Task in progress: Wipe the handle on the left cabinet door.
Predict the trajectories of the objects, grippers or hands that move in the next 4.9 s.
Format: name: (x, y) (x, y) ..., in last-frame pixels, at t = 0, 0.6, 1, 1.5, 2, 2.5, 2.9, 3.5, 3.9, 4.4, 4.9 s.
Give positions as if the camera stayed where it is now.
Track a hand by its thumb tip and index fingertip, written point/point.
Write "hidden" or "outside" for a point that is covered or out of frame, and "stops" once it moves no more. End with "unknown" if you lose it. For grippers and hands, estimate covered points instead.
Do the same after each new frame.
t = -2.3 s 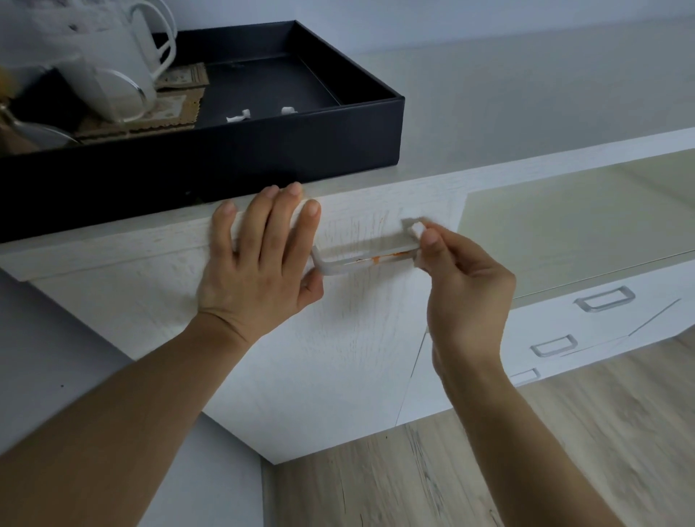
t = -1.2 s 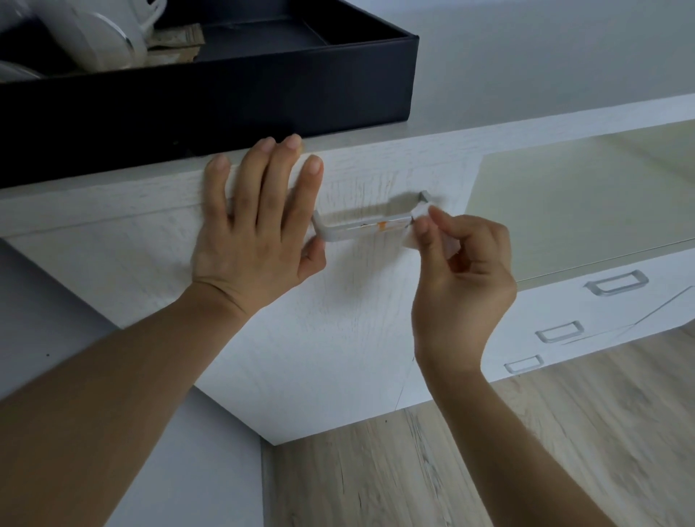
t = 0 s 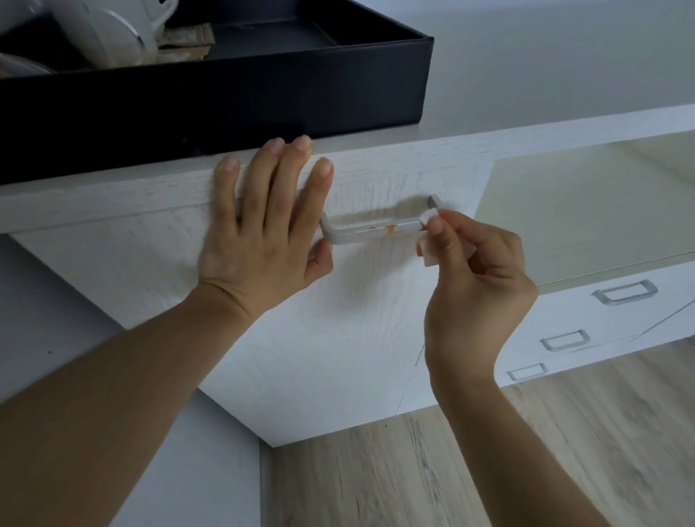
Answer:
crumpled white tissue: (429, 234) (422, 232) (387, 239) (385, 244) (375, 245) (368, 250) (369, 246) (347, 254) (317, 263) (394, 243) (437, 229)
left hand: (324, 220)/(308, 154) (329, 224)/(311, 159) (329, 224)/(311, 161) (308, 236)/(304, 171) (314, 248)/(308, 185) (312, 246)/(303, 183) (287, 244)/(288, 187) (293, 252)/(288, 195) stops
right hand: (437, 222)/(436, 215) (429, 219)/(428, 212) (394, 221)/(393, 213) (398, 231)/(398, 221) (385, 232)/(390, 220) (384, 231)/(384, 225) (375, 233)/(375, 223) (363, 238)/(360, 235) (324, 253)/(321, 254) (403, 229)/(404, 230) (450, 215)/(443, 208)

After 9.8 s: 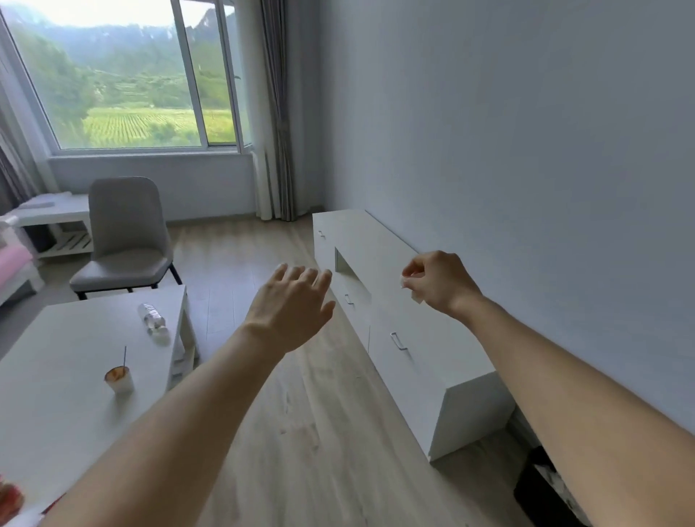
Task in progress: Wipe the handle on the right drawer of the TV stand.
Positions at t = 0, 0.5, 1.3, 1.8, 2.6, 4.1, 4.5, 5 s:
crumpled white tissue: (410, 288) (364, 259) (410, 284) (398, 333) (401, 349) stops
left hand: (337, 297)/(331, 262) (330, 259)/(334, 245) (388, 286)/(398, 278) (387, 333)/(396, 321) (397, 341)/(397, 318) stops
right hand: (406, 279)/(405, 281) (366, 256)/(364, 259) (411, 282)/(409, 284) (399, 332)/(397, 330) (403, 346)/(401, 346) stops

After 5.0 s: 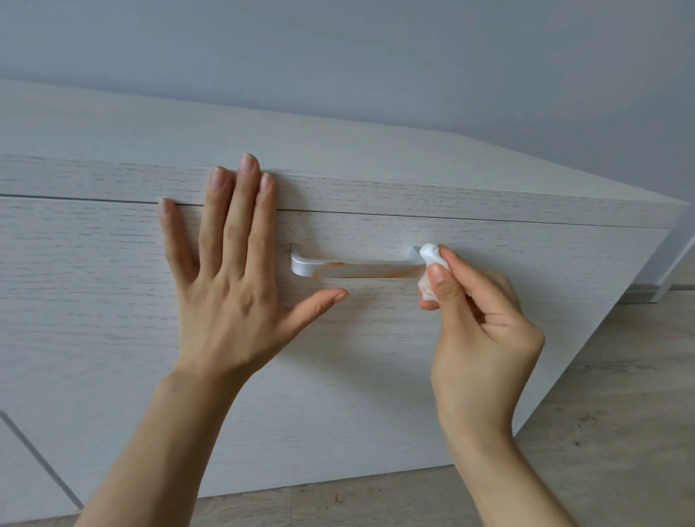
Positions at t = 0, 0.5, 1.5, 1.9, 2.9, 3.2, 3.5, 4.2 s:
crumpled white tissue: (430, 269) (426, 272) (419, 282) (411, 281) (420, 285) (381, 288) (401, 282) (395, 283)
left hand: (344, 266)/(250, 163) (342, 265)/(249, 164) (344, 269)/(251, 169) (341, 271)/(254, 168) (335, 275)/(257, 184) (332, 276)/(258, 185) (332, 275)/(260, 185) (334, 277)/(263, 185)
right hand: (435, 268)/(437, 244) (424, 265)/(435, 251) (422, 273)/(430, 260) (421, 278)/(422, 262) (427, 276)/(437, 256) (389, 277)/(394, 259) (408, 270)/(420, 245) (396, 273)/(417, 246)

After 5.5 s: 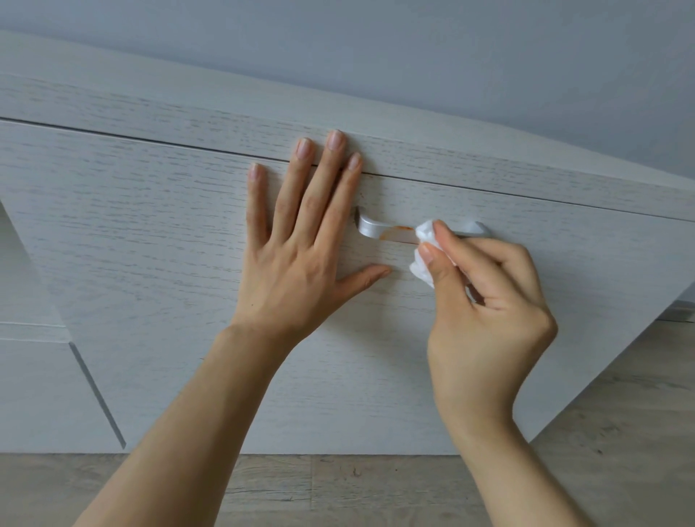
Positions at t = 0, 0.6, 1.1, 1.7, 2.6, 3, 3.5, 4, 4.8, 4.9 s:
crumpled white tissue: (425, 251) (443, 245) (405, 240) (391, 250) (390, 245) (376, 249) (343, 256) (479, 252) (452, 250) (472, 252)
left hand: (388, 243)/(338, 148) (383, 244)/(340, 151) (381, 241)/(341, 150) (383, 238)/(341, 151) (370, 247)/(311, 168) (370, 246)/(312, 167) (350, 232)/(312, 166) (371, 251)/(309, 168) (344, 264)/(305, 172) (335, 271)/(298, 178)
right hand: (435, 245)/(460, 216) (449, 235)/(469, 203) (413, 225)/(398, 210) (403, 248)/(408, 225) (392, 242)/(404, 221) (391, 242)/(403, 218) (357, 245)/(363, 225) (496, 238)/(493, 229) (461, 247)/(459, 226) (483, 249)/(484, 228)

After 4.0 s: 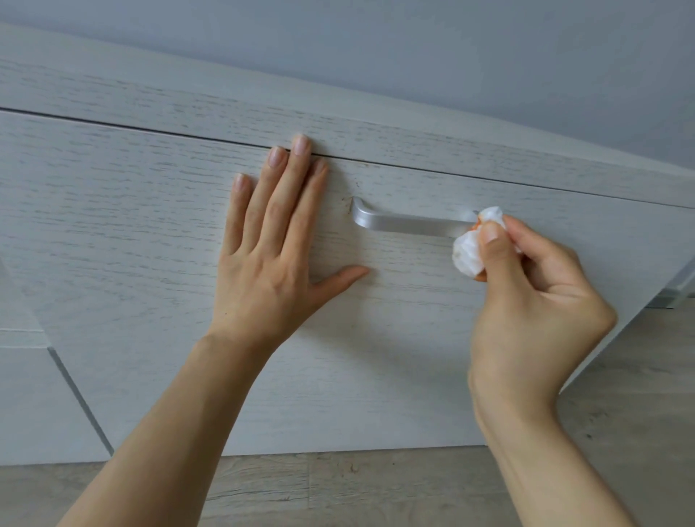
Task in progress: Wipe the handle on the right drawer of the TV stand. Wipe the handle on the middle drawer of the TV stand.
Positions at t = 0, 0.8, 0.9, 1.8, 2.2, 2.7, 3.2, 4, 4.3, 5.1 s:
crumpled white tissue: (477, 241) (450, 239) (470, 241) (146, 221) outside outside outside outside outside outside
left hand: (366, 243)/(301, 157) (338, 257)/(297, 161) (329, 265)/(289, 167) (75, 360)/(33, 232) outside outside outside outside outside outside
right hand: (494, 226)/(491, 217) (459, 236)/(456, 215) (481, 238)/(482, 217) (142, 207)/(126, 193) outside outside outside outside outside outside

